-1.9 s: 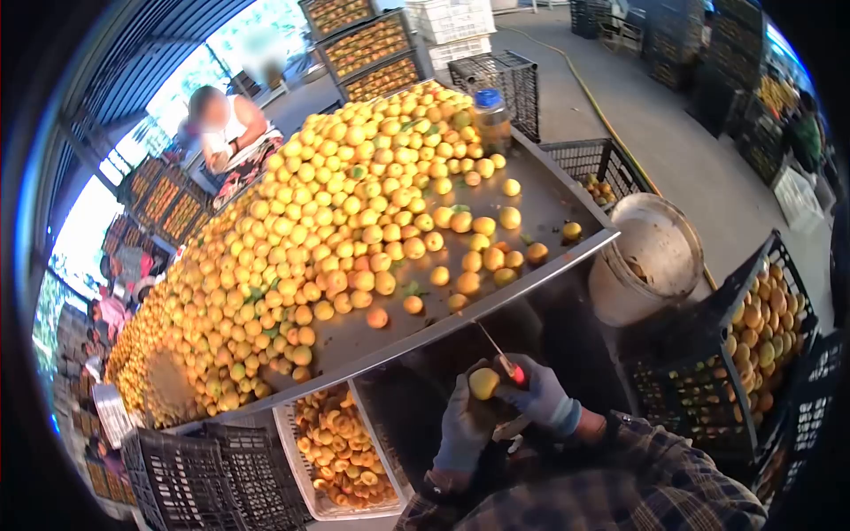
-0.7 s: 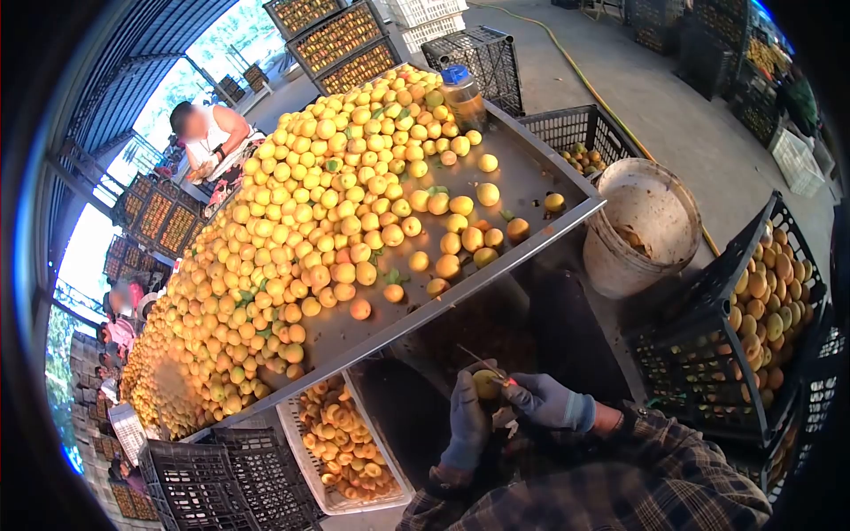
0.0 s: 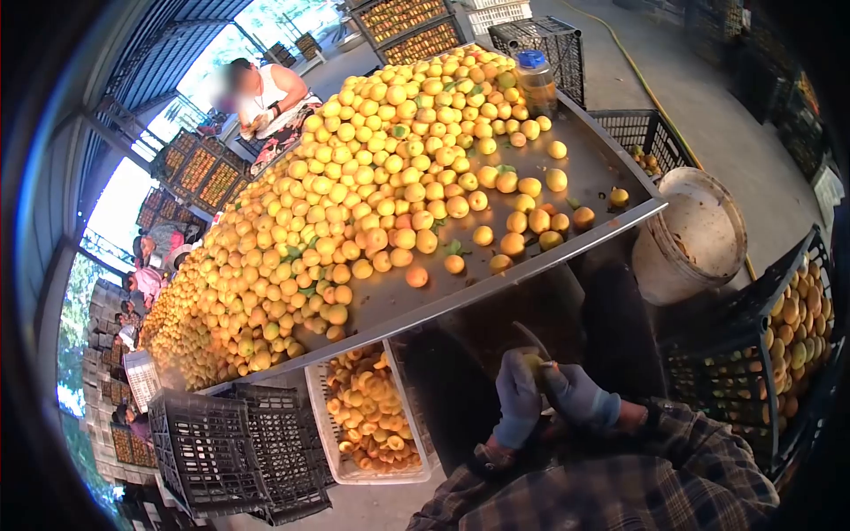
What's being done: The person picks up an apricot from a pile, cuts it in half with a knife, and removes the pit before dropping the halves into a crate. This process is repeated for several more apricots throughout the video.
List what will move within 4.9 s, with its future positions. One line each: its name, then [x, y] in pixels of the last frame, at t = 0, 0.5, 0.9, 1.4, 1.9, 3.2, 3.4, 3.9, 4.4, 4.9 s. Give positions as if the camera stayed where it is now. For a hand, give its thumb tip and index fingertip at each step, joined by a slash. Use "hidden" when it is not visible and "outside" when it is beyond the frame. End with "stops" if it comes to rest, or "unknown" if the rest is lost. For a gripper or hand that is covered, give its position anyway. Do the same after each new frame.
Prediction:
red-handled curved knife: [545, 358] [546, 374] [545, 378] [544, 364] [538, 368] [539, 359] [539, 370] [550, 353] [546, 380] [564, 331]
yellow-green apricot: [533, 365] [519, 362] [523, 364] [528, 354] [516, 347] [530, 348] [525, 355] [532, 358] [535, 363] [537, 367]
left hand: [515, 358]/[534, 357] [491, 348]/[526, 346] [496, 353]/[531, 349] [509, 346]/[536, 335] [508, 346]/[532, 336] [512, 344]/[536, 345] [513, 348]/[534, 345] [524, 350]/[552, 345] [541, 358]/[563, 365] [513, 357]/[536, 352]
right hand: [545, 371]/[532, 377] [548, 386]/[543, 392] [542, 391]/[543, 395] [542, 375]/[539, 385] [542, 384]/[544, 388] [539, 370]/[543, 375] [540, 379]/[550, 385] [547, 377]/[556, 350] [553, 394]/[552, 362] [557, 337]/[542, 338]

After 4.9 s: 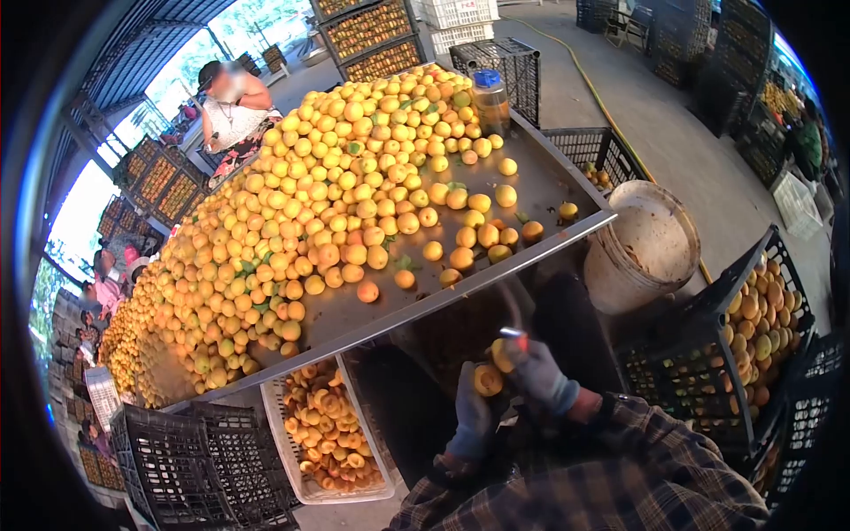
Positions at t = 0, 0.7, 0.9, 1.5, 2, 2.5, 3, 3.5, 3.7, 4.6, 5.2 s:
red-handled curved knife: [514, 339] [577, 311] [579, 335] [567, 310] [564, 321] [548, 320] [493, 364] [432, 327] [357, 293] [363, 285] [499, 349]
yellow-green apricot: [490, 376] [522, 391] [530, 399] [520, 405] [521, 395] [513, 406] [500, 406] hidden hidden hidden hidden
red-orange apricot: [368, 291] [368, 291] [368, 291] [368, 291] [368, 291] [368, 291] [368, 291] [368, 291] [358, 294] [335, 320] [354, 306]
left hand: [466, 367]/[488, 362] [503, 367]/[536, 373] [508, 375]/[532, 391] [505, 381]/[532, 395] [517, 383]/[516, 375] [487, 378]/[513, 365] [474, 368]/[492, 357] [303, 401]/[302, 390] [307, 412]/[303, 404] [350, 365]/[352, 355] [345, 296]/[353, 291]
right hand: [507, 344]/[493, 347] [550, 331]/[540, 344] [549, 346]/[544, 364] [547, 319]/[548, 345] [537, 330]/[537, 352] [523, 326]/[522, 350] [493, 387]/[496, 368] [436, 353]/[437, 341] [372, 304]/[375, 289] [372, 298]/[377, 286] [508, 366]/[511, 347]

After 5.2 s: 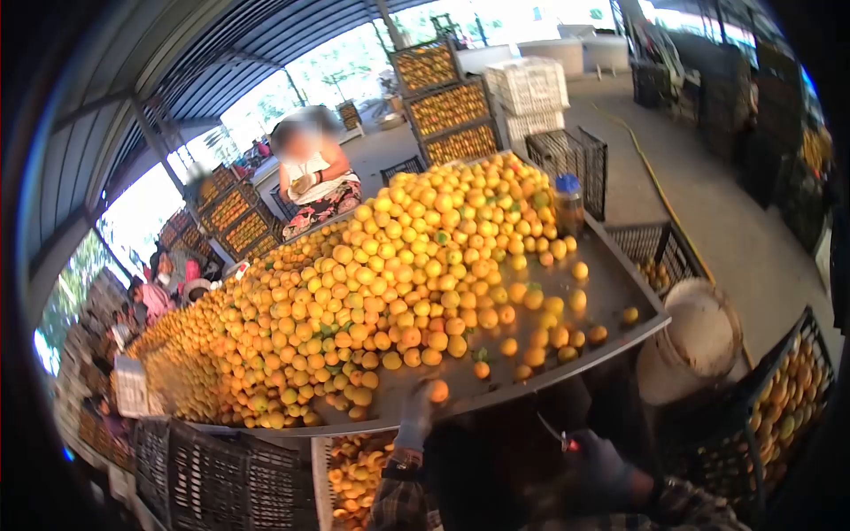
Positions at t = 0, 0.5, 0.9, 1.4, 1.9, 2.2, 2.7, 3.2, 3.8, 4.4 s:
red-handled curved knife: [562, 439] [591, 428] [592, 427] [590, 430] [579, 446] [571, 453] [562, 447] [569, 453] [564, 456] [560, 457]
red-orange apricot: [437, 390] [564, 421] [584, 431] [579, 436] [574, 443] [566, 451] [556, 441] stops
left hand: [428, 380]/[435, 376] [546, 421]/[555, 403] [574, 435]/[569, 416] [577, 448]/[573, 422] [571, 453]/[570, 429] [566, 456]/[566, 440] [556, 445]/[553, 429] [552, 443]/[556, 428] [547, 440]/[557, 432] [539, 437]/[559, 432]
right hand: [567, 454]/[571, 438] [596, 445]/[581, 448] [593, 440]/[579, 438] [592, 447]/[581, 441] [587, 456]/[569, 463] [581, 461]/[563, 470] [558, 461]/[562, 450] [576, 460]/[566, 469] [565, 464]/[570, 469] [561, 463]/[559, 471]

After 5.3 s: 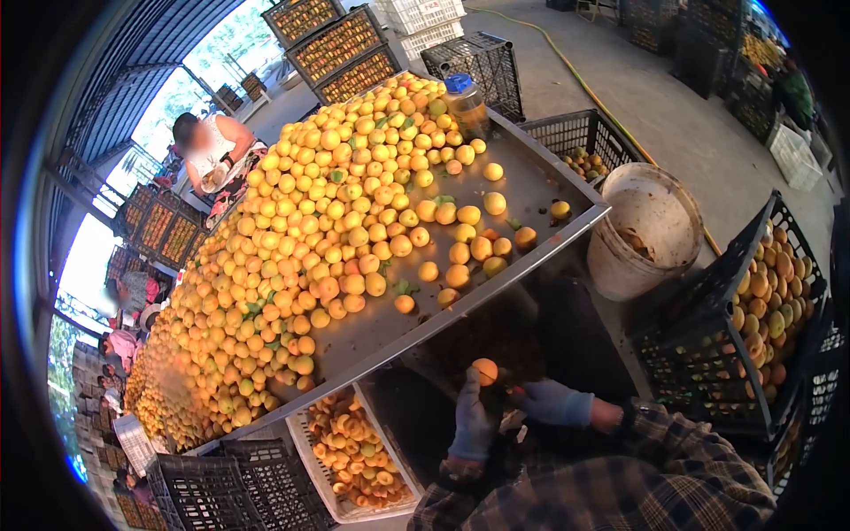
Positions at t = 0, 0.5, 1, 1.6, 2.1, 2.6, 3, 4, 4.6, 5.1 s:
red-handled curved knife: [509, 389] [514, 355] [515, 369] [494, 378] [460, 368] [382, 303] [375, 341] [528, 337] [517, 384] [516, 388]
red-orange apricot: [483, 372] [508, 382] [488, 386] [506, 420] [377, 418] hidden hidden hidden hidden hidden
yellow-orange apricot: [404, 304] [404, 304] [404, 304] [404, 304] [404, 304] [393, 330] [383, 354] [494, 382] [495, 374] [490, 374]
left hand: [474, 374]/[500, 371] [513, 393]/[506, 368] [448, 382]/[475, 359] [489, 390]/[505, 390] [365, 418]/[372, 405] [351, 475]/[346, 466] [338, 431]/[341, 416] [489, 385]/[493, 363] [480, 376]/[498, 355] [474, 377]/[490, 358]
right hand: [512, 397]/[517, 399] [511, 382]/[506, 373] [523, 389]/[496, 391] [505, 397]/[507, 376] [471, 384]/[463, 366] [394, 317]/[400, 298] [381, 366]/[373, 349] [534, 355]/[521, 357] [529, 396]/[514, 400] [527, 398]/[514, 413]

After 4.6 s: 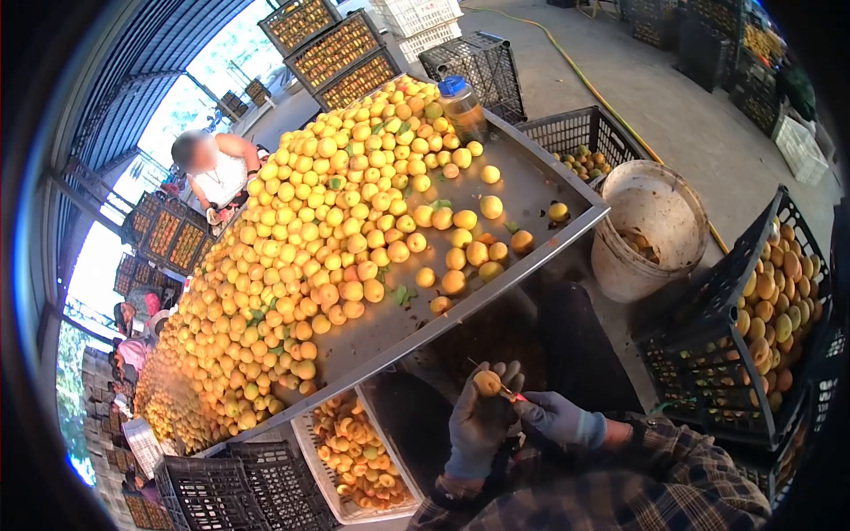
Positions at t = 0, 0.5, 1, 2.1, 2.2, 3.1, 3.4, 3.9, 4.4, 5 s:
red-handled curved knife: [507, 393] [507, 397] [509, 387] [508, 397] [507, 390] [504, 399] [498, 398] [492, 386] [486, 376] [492, 388]
yellow-orange apricot: [486, 382] [480, 382] [492, 381] [487, 382] [495, 382] [483, 387] [486, 388] [495, 395] [488, 386] [474, 398]
left hand: [469, 385]/[488, 363] [463, 386]/[480, 367] [481, 385]/[497, 369] [475, 387]/[495, 375] [492, 389]/[506, 375] [468, 384]/[494, 380] [477, 387]/[495, 381] [477, 383]/[503, 382] [483, 394]/[491, 393] [449, 386]/[484, 379]
right hand: [518, 406]/[505, 408] [516, 407]/[505, 421] [518, 400]/[511, 414] [509, 408]/[516, 418] [509, 403]/[516, 410] [505, 408]/[513, 421] [501, 408]/[512, 411] [497, 412]/[495, 376] [479, 402]/[484, 378] [488, 410]/[485, 378]

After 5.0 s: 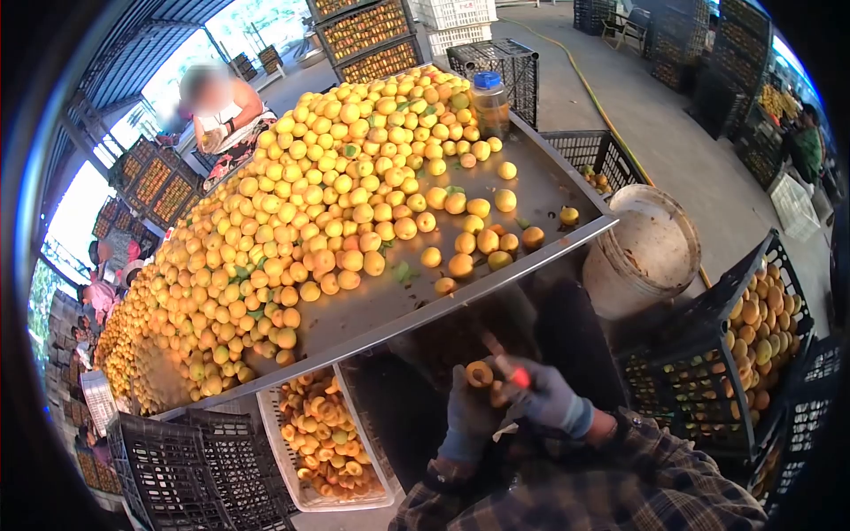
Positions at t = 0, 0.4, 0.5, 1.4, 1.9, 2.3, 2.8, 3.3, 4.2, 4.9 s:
red-handled curved knife: [509, 368] [596, 324] [594, 342] [567, 319] [489, 388] [476, 291] [427, 261] [502, 365] [496, 376] [508, 385]
yellow-orange apricot: [483, 378] [524, 401] [528, 405] [521, 411] [481, 386] [356, 408] hidden hidden hidden hidden
yellow-orange apricot: [460, 265] [460, 265] [460, 265] [460, 265] [460, 265] [460, 265] [434, 272] [465, 369] [474, 378] [482, 373]
left hand: [455, 365]/[493, 361] [503, 375]/[535, 383] [506, 379]/[536, 385] [510, 394]/[500, 373] [461, 361]/[488, 359] [349, 397]/[357, 389] [353, 366]/[359, 352] [450, 367]/[467, 344] [477, 380]/[473, 360] [470, 375]/[480, 352]
right hand: [505, 389]/[499, 357] [562, 349]/[551, 345] [558, 351]/[547, 354] [548, 321]/[542, 342] [491, 390]/[488, 367] [472, 309]/[483, 292] [436, 280]/[456, 265] [503, 380]/[487, 382] [491, 391]/[485, 394] [510, 401]/[507, 402]

